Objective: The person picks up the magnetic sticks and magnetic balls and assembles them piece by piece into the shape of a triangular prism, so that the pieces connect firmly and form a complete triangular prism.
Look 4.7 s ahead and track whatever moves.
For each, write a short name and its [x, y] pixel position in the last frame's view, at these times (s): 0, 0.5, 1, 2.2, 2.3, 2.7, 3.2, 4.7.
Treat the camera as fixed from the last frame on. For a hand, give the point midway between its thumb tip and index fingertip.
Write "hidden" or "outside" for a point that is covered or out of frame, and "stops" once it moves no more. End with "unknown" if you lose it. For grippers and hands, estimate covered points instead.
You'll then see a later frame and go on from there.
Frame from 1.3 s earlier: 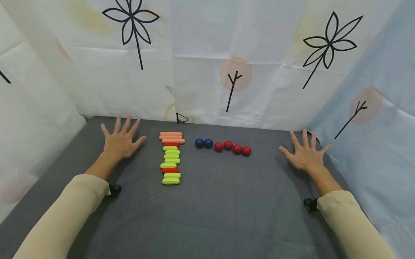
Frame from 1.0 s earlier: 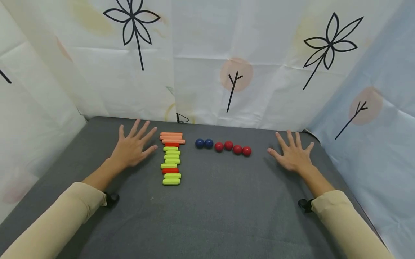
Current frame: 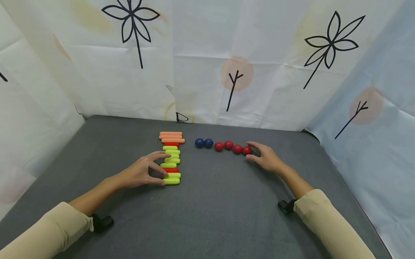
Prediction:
yellow-green magnetic stick: [171, 181] [172, 184] [182, 179] [221, 173] stops
red magnetic ball: [247, 150] [247, 154] [249, 166] [233, 174] stops
blue magnetic ball: [199, 142] [199, 142] [199, 142] [199, 142] [199, 142] [199, 142] [199, 143] [209, 168]
left hand: [166, 182] [166, 187] [176, 183] [215, 174] [214, 172] [204, 147] [199, 139] [208, 165]
right hand: [247, 151] [247, 154] [248, 167] [231, 176] stops

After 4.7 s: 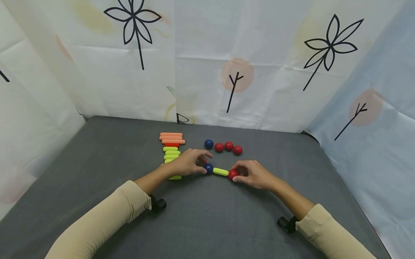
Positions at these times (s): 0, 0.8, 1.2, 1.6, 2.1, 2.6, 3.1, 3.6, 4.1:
yellow-green magnetic stick: [220, 172] [228, 171] [230, 171] stops
red magnetic ball: [233, 175] [237, 181] stops
blue magnetic ball: [209, 168] [220, 163] [223, 162] [227, 161] stops
yellow-green magnetic stick: [175, 178] [175, 178] [175, 178] [173, 178] [202, 180] [222, 178] stops
left hand: [208, 166] [185, 169] [173, 178] [173, 179] [201, 178] [221, 176] [223, 177] [185, 167] [168, 171]
right hand: [231, 177] [235, 183] stops

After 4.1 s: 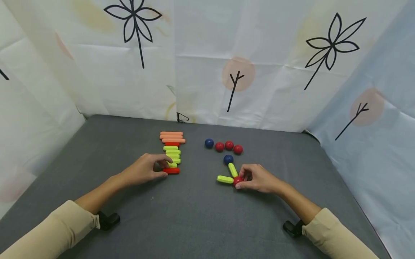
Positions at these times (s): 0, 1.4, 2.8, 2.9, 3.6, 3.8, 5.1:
red magnetic stick: [171, 170] [220, 165] stops
blue magnetic ball: [209, 143] [209, 143] [207, 150] [206, 154] [209, 172] [210, 172] [211, 176]
left hand: [168, 171] [216, 162] [207, 147] [206, 150] [209, 168] [210, 169] [211, 171]

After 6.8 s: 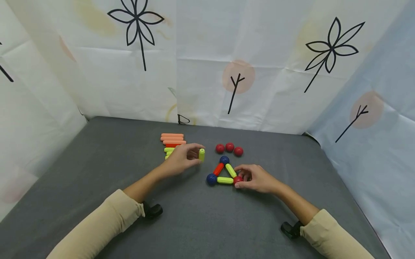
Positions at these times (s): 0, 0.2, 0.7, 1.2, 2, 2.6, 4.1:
yellow-green magnetic stick: [202, 155] [214, 154] [225, 153] stops
yellow-green magnetic stick: [173, 162] [173, 162] [173, 162] [173, 162] [174, 163] [180, 163] [214, 171]
left hand: [202, 157] [214, 155] [226, 154] [222, 155] [171, 162] [179, 163] [212, 179]
right hand: [234, 179] [234, 179] [234, 179] [234, 179] [234, 179] [234, 179] [237, 164]

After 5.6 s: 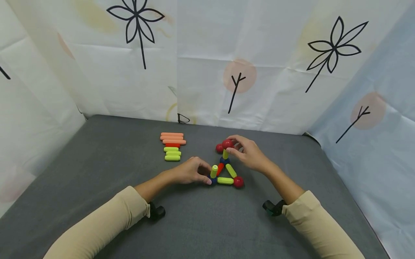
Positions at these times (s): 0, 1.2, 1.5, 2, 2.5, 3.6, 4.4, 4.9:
red magnetic ball: hidden hidden [233, 144] [240, 131] [218, 164] [218, 168] stops
left hand: [212, 180] [212, 180] [212, 180] [211, 181] [211, 181] [212, 181] [194, 149] [170, 136]
right hand: [225, 146] [231, 146] [233, 146] [240, 133] [219, 165] [231, 173] [238, 178] [238, 178]

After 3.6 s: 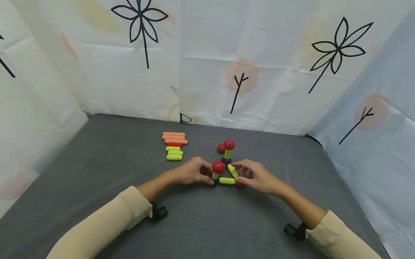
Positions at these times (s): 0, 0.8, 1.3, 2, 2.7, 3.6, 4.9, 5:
long peach magnetic stick: [176, 141] [176, 141] [176, 141] [174, 142] [196, 144] [224, 156] stops
left hand: [214, 181] [196, 149] [172, 136] [168, 140] [194, 146] [220, 162] [174, 158] [175, 159]
right hand: [233, 173] [240, 179] stops

